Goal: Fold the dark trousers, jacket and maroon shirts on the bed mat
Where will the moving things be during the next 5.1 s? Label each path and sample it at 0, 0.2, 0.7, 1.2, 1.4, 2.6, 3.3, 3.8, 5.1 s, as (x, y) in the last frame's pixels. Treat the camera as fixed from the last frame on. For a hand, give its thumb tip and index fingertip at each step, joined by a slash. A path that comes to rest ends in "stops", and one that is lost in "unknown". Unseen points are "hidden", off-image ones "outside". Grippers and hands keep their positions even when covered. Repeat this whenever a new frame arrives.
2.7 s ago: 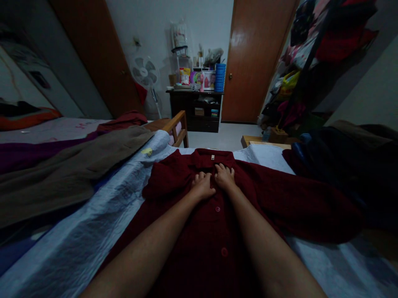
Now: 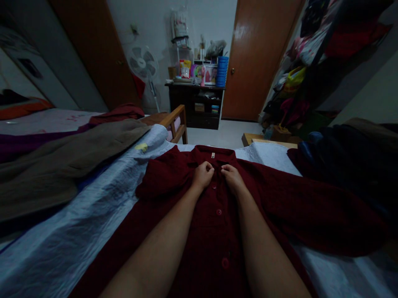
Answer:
left hand: (212, 169)/(213, 170) (213, 169)/(213, 171) (214, 171)/(214, 172) (213, 171)/(213, 173) (213, 171)/(213, 173) (211, 170)/(214, 172) (210, 170)/(212, 171) (212, 170)/(212, 171) (213, 191)/(216, 189)
right hand: (221, 171)/(220, 170) (219, 172)/(220, 172) (219, 171)/(219, 170) (217, 171)/(217, 169) (216, 172)/(216, 169) (213, 174)/(214, 173) (215, 171)/(215, 173) (214, 170)/(216, 174) (220, 187)/(219, 182)

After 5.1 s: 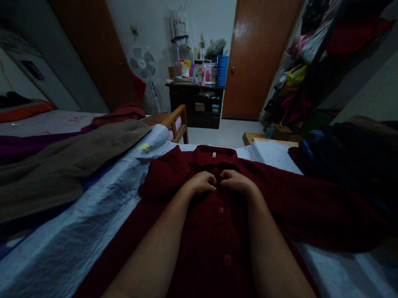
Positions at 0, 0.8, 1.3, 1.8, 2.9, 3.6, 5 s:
right hand: (222, 186)/(220, 181) (228, 192)/(222, 189) (223, 189)/(219, 188) (222, 183)/(217, 182) (216, 185)/(211, 184) (217, 187)/(212, 187) (216, 189)/(216, 187)

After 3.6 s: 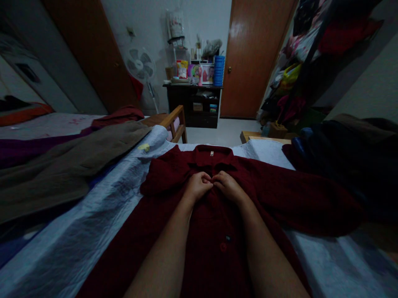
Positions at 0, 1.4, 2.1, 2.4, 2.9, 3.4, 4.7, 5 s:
maroon button-up shirt: (216, 207) (216, 207) (216, 207) (216, 207) (218, 209) (218, 210) (215, 216) (216, 215)
left hand: (212, 186)/(211, 182) (212, 182)/(210, 185) (208, 185)/(208, 191) (208, 186)/(208, 190) (209, 189)/(209, 188) (213, 204)/(212, 198) (209, 223)/(212, 218) (208, 212)/(210, 217)
right hand: (214, 183)/(210, 183) (214, 184)/(214, 183) (214, 180)/(207, 176) (215, 176)/(210, 169) (222, 185)/(218, 183) (222, 204)/(221, 207) (225, 205)/(218, 205) (224, 213)/(213, 205)

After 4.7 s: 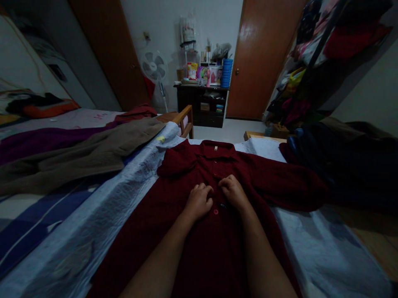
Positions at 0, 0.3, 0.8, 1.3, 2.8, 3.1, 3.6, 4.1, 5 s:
left hand: (210, 199)/(213, 195) (210, 190)/(212, 195) (210, 196)/(210, 194) (209, 191)/(209, 190) (210, 188)/(210, 187) (211, 188)/(209, 186) (213, 187)/(210, 187) (212, 193)/(212, 191) (211, 194)/(212, 193)
right hand: (224, 187)/(218, 187) (223, 194)/(214, 187) (224, 192)/(219, 193) (221, 187)/(216, 188) (217, 190)/(212, 189) (214, 190)/(210, 188) (214, 190)/(209, 189) (214, 191)/(211, 191) (216, 191)/(212, 192)

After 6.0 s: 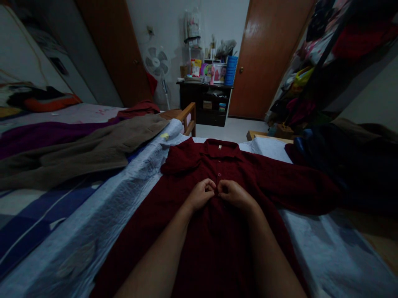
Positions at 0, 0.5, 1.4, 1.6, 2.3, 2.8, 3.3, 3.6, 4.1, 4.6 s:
maroon button-up shirt: (218, 195) (218, 195) (216, 208) (215, 210) (213, 219) (214, 222) (215, 220) (215, 218) (217, 214) (217, 212)
left hand: (214, 195)/(216, 190) (214, 197)/(218, 197) (210, 275)/(215, 239) (204, 261)/(206, 251) (180, 245)/(186, 245) (200, 282)/(215, 273) (198, 260)/(209, 251) (211, 274)/(218, 236) (210, 226)/(221, 227) (211, 230)/(215, 229)
right hand: (222, 196)/(220, 195) (221, 185)/(217, 179) (225, 198)/(221, 196) (224, 220)/(218, 223) (218, 236)/(211, 238) (241, 237)/(239, 230) (221, 233)/(214, 228) (216, 228)/(203, 229) (226, 224)/(218, 220) (225, 219)/(221, 217)

